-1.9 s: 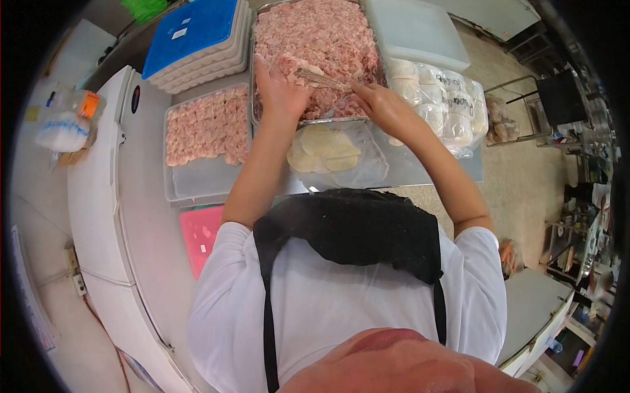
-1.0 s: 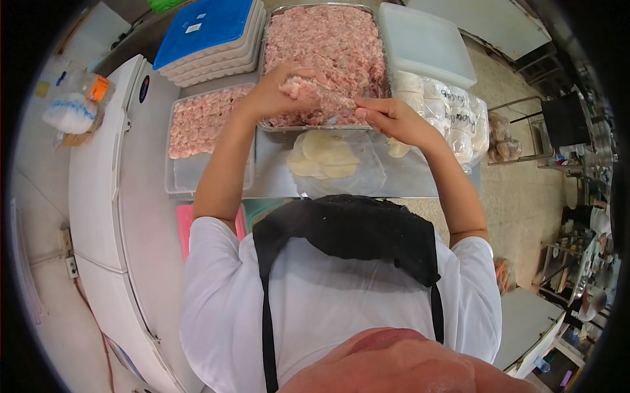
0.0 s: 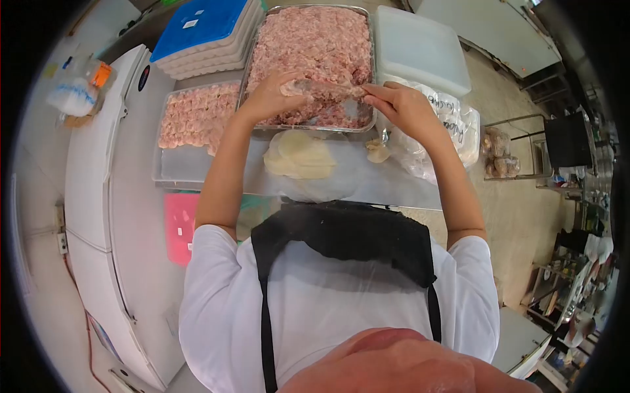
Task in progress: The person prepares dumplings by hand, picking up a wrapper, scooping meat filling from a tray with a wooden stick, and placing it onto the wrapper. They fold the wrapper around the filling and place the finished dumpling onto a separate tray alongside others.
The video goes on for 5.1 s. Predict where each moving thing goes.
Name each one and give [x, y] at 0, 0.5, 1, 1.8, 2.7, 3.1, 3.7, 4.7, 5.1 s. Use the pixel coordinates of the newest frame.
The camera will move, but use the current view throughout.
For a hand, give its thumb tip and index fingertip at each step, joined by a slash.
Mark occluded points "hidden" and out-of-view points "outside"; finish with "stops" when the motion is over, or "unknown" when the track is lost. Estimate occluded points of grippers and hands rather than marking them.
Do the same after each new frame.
flat wooden filling stick: [335, 88] [303, 101] [289, 117] [361, 110] [329, 122] [304, 75] [291, 82] [336, 83] [352, 86]
round dumpling wrapper with meat filling: [293, 88] [273, 93] [189, 151] hidden hidden hidden hidden hidden hidden
round dumpling wrapper: hidden hidden hidden hidden [254, 117] [277, 85] [262, 76] [299, 80] [297, 84]
left hand: [306, 103]/[295, 72] [288, 105]/[276, 80] [196, 158]/[183, 138] [221, 153]/[218, 133] [246, 112]/[249, 107] [253, 72]/[274, 66] [226, 59]/[263, 55] [316, 93]/[306, 72] [311, 94]/[296, 61]
right hand: [370, 99]/[369, 89] [341, 122]/[341, 108] [309, 147]/[309, 139] [372, 108]/[381, 109] [347, 123]/[358, 125] [324, 89]/[325, 102] [328, 96]/[329, 86] [367, 90]/[363, 79] [383, 97]/[381, 92]

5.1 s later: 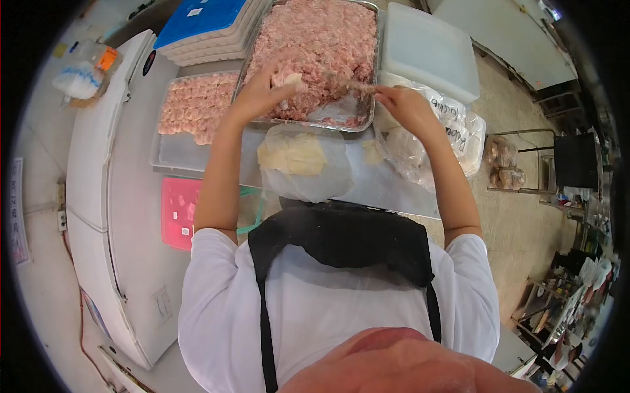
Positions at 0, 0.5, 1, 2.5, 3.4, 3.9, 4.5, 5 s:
flat wooden filling stick: [349, 84] [302, 90] [202, 117] [355, 76] [348, 119] [321, 87] [307, 78] [344, 86]
round dumpling wrapper: [288, 80] [278, 85] [190, 116] hidden hidden hidden hidden hidden
round dumpling wrapper: hidden hidden hidden hidden [282, 121] [267, 77] [291, 71] [314, 69]
left hand: [301, 90]/[291, 56] [294, 99]/[280, 68] [201, 130]/[199, 98] [299, 164]/[304, 149] [277, 117]/[282, 114] [254, 65]/[274, 63] [254, 45]/[293, 49] [297, 49]/[321, 45]
right hand: [380, 97]/[380, 91] [342, 105]/[343, 89] [227, 131]/[234, 111] [369, 75]/[372, 75] [362, 115]/[373, 118] [338, 101]/[336, 116] [329, 109]/[335, 95] [371, 123]/[376, 121]

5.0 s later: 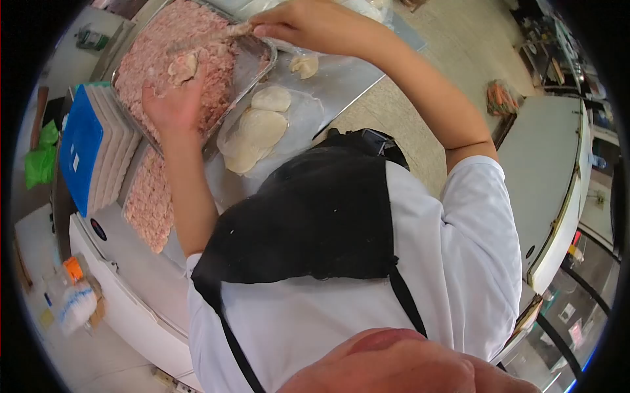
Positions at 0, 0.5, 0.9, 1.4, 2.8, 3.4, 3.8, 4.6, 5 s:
flat wooden filling stick: [211, 38] [195, 64] [203, 67] [207, 65] [176, 99] [196, 85] [176, 105] [155, 247] [185, 164]
round dumpling wrapper: [183, 67] [178, 86] [175, 91] [176, 90] [163, 114] [172, 121] [162, 146] [139, 255] [152, 260]
left hand: [152, 72]/[166, 50] [200, 84]/[185, 62] [193, 90]/[178, 69] [189, 91]/[179, 81] [182, 103]/[170, 98] [194, 107]/[175, 102] [187, 143]/[154, 130] [165, 266]/[137, 227] [168, 261]/[155, 254]
right hand: [265, 31]/[268, 28] [246, 53]/[238, 44] [251, 55]/[242, 48] [248, 58]/[242, 51] [214, 75]/[207, 66] [237, 56]/[227, 50] [224, 79]/[224, 79] [180, 236]/[170, 216] [218, 164]/[214, 150]

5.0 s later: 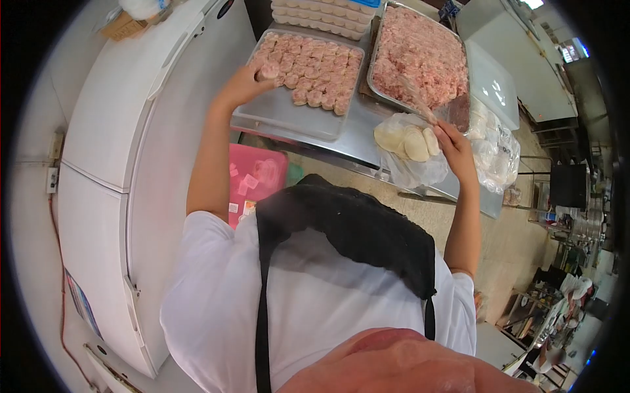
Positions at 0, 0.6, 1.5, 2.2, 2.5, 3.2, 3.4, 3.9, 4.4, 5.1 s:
flat wooden filling stick: [418, 100] [448, 110] [474, 119] [437, 111] [445, 83] [458, 83] [485, 78] [465, 95] [475, 93] [444, 78]
round dumpling wrapper: [268, 71] [283, 80] hidden hidden hidden hidden hidden hidden hidden hidden
round dumpling wrapper: hidden hidden hidden [386, 73] [428, 73] [434, 62] [452, 65] [455, 84] [449, 84] [416, 63]
left hand: [278, 90]/[271, 74] [289, 93]/[285, 72] [429, 131]/[429, 131] [380, 64]/[380, 62] [411, 51]/[431, 56] [430, 36]/[437, 45] [458, 58]/[447, 54] [464, 98]/[455, 76] [455, 98]/[455, 70] [432, 82]/[419, 59]
right hand: [438, 129]/[434, 122] [461, 136]/[454, 134] [485, 123]/[486, 126] [453, 116]/[453, 126] [452, 99]/[447, 101] [475, 110]/[474, 103] [500, 106]/[492, 107] [484, 113]/[478, 105] [491, 111]/[484, 107] [472, 104]/[467, 93]

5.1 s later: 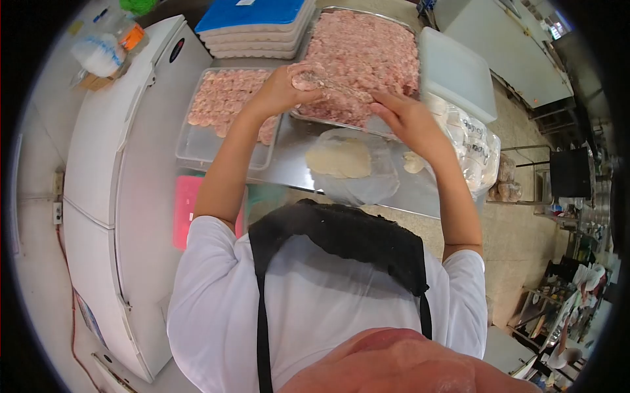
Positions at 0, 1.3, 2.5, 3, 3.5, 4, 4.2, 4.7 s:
flat wooden filling stick: [337, 86] [421, 86] [385, 127] [386, 105] [375, 99] [383, 91] [403, 92] [388, 103]
round dumpling wrapper: hidden hidden [345, 147] [333, 114] [338, 85] [346, 78] [364, 86] [350, 96]
left hand: [325, 96]/[316, 71] [275, 131]/[272, 115] [346, 141]/[345, 136] [328, 99]/[336, 101] [311, 59]/[338, 54] [332, 57]/[347, 57] [373, 89]/[363, 58] [364, 110]/[351, 90]
right hand: [379, 108]/[376, 94] [432, 86]/[444, 89] [395, 131]/[404, 132] [403, 113]/[404, 123] [399, 118]/[400, 106] [412, 110]/[408, 99] [432, 114]/[421, 115] [416, 116]/[411, 105]

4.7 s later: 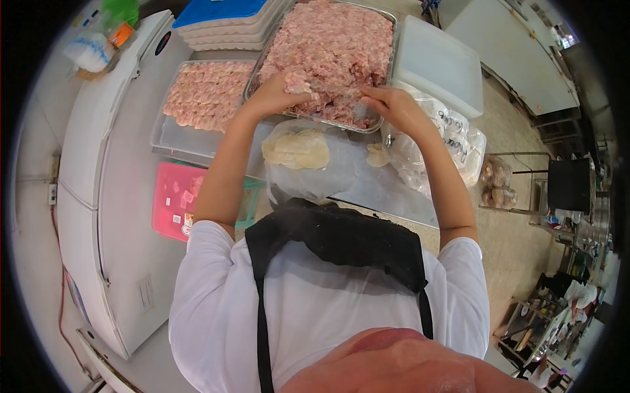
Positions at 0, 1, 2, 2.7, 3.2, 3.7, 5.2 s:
flat wooden filling stick: [335, 89] [348, 89] [347, 86] [194, 124] [265, 112] [280, 107] [327, 115]
round dumpling wrapper: [296, 84] [306, 80] [288, 92] [183, 119] [163, 123] [172, 116] hidden
left hand: [308, 98]/[300, 78] [315, 91]/[305, 62] [300, 107]/[297, 83] [191, 133]/[193, 102] [165, 131]/[158, 120] [179, 119]/[175, 104] [271, 116]/[280, 112]
right hand: [365, 102]/[364, 91] [377, 105]/[374, 115] [376, 110]/[379, 101] [220, 138]/[226, 123] [276, 146]/[280, 140] [290, 140]/[292, 138] [340, 117]/[351, 121]

